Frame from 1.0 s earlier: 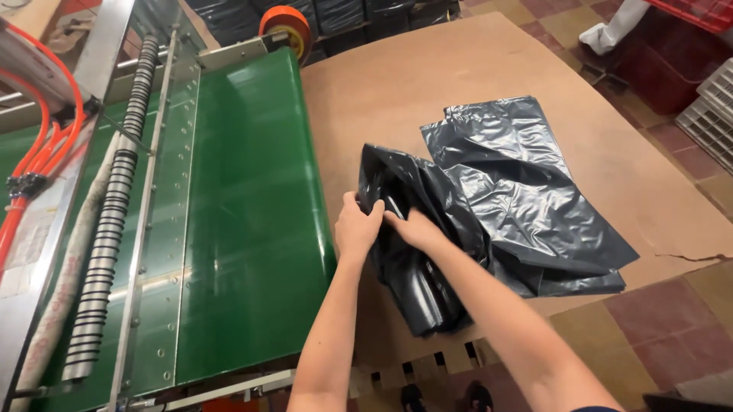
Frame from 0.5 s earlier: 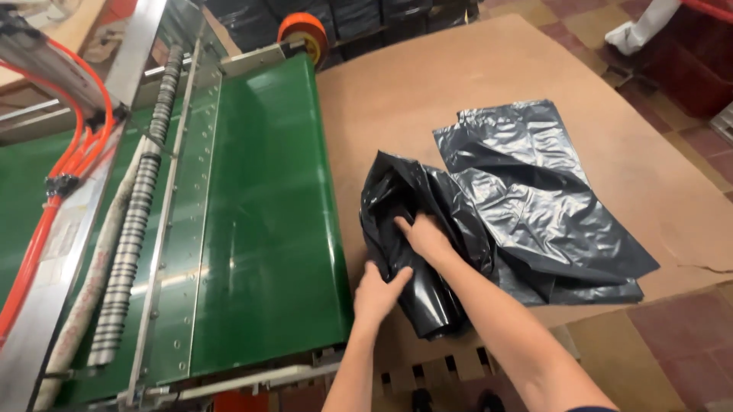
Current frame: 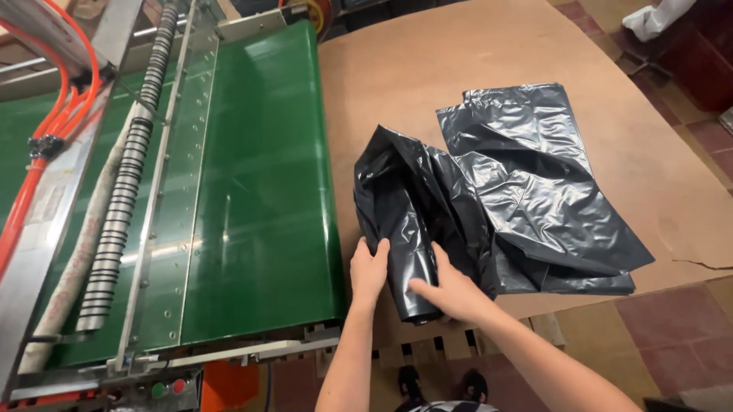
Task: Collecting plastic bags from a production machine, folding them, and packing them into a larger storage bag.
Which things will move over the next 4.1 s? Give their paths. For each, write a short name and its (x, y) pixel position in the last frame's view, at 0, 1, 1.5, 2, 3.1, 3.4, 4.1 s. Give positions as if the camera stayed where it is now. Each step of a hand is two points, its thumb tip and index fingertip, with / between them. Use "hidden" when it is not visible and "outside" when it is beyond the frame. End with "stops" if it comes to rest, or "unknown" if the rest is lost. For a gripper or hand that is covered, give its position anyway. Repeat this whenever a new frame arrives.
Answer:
folded bundle of black plastic bags: (407, 252) (419, 247) (409, 246) (404, 227) (405, 240) (408, 242) (415, 249)
large open black storage bag: (433, 217) (433, 218) (431, 222) (430, 223) (435, 212) (420, 234) (443, 236)
left hand: (388, 238)/(367, 238) (425, 325)/(425, 328) (406, 313)/(413, 334) (422, 311)/(422, 327) (365, 152)/(363, 151) (399, 183)/(389, 157) (426, 309)/(423, 299)
right hand: (402, 286)/(431, 245) (442, 246)/(443, 234) (427, 266)/(436, 234) (416, 278)/(402, 261) (368, 220)/(373, 178) (416, 217)/(406, 184) (501, 281)/(495, 270)

